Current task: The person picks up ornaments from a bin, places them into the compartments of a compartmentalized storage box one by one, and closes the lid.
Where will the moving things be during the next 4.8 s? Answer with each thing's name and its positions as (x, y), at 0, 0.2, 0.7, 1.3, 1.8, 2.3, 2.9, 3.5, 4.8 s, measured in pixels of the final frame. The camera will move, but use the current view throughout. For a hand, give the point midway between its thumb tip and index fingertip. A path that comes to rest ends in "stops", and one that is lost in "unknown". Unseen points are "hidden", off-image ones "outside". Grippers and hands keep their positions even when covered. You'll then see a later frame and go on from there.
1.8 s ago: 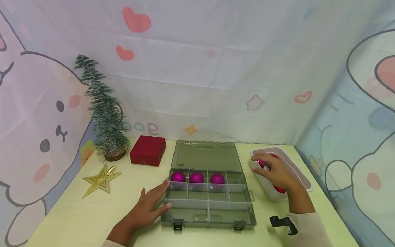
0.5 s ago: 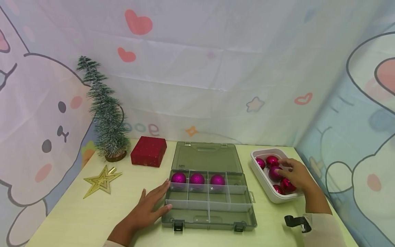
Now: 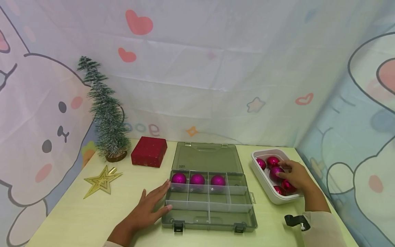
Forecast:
matte magenta ball ornament: (276, 174) (276, 174) (276, 174) (275, 167) (275, 162) (270, 161) (259, 163) (246, 168) (239, 176)
right hand: (271, 167) (271, 167) (271, 168) (270, 162) (270, 155) (262, 157) (253, 160) (243, 164) (236, 171)

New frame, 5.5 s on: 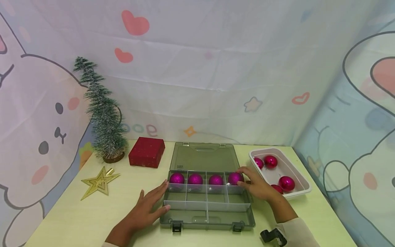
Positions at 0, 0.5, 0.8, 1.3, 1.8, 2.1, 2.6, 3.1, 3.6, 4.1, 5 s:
right hand: (232, 174) (232, 175) (232, 175) (233, 172) (241, 166) (251, 158) (255, 154) (253, 156) (250, 157) (251, 160) (257, 157)

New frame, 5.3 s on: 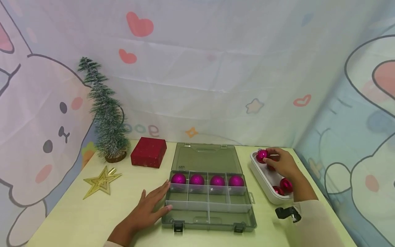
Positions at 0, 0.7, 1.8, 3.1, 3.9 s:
shiny pink ball ornament: (262, 156) (249, 156) (204, 166) (179, 182) (178, 188)
right hand: (259, 153) (246, 153) (203, 164) (180, 178) (178, 183)

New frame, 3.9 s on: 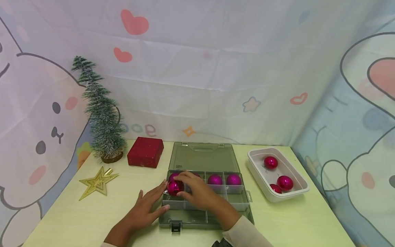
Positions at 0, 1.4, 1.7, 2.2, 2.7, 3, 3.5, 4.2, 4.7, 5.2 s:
right hand: (175, 183) (174, 187) (175, 187) (184, 181) (206, 171) (221, 166) (245, 156) (262, 152) (265, 157) (264, 160)

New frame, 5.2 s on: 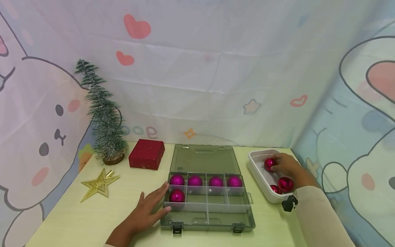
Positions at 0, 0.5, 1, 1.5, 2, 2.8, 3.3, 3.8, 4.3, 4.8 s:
shiny pink ball ornament: (270, 165) (271, 165) (271, 163) (269, 160) (259, 161) (233, 171) (214, 177) (201, 185) (198, 191) (197, 194)
right hand: (265, 161) (266, 163) (267, 160) (265, 158) (256, 158) (231, 169) (212, 174) (201, 181) (198, 186) (196, 189)

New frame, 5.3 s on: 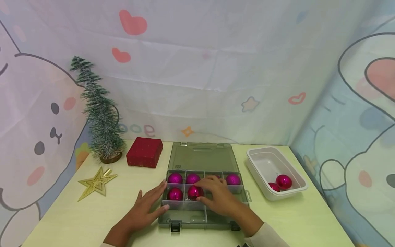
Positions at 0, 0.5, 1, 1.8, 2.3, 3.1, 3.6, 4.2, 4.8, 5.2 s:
shiny pink ball ornament: (274, 187) (274, 187) (274, 187) (274, 187) (274, 187) (274, 187) (274, 185) (275, 178) (276, 169) (274, 167)
right hand: (194, 188) (194, 188) (202, 182) (245, 169) (266, 169) (267, 181) (267, 183) (271, 174) (273, 166) (272, 163)

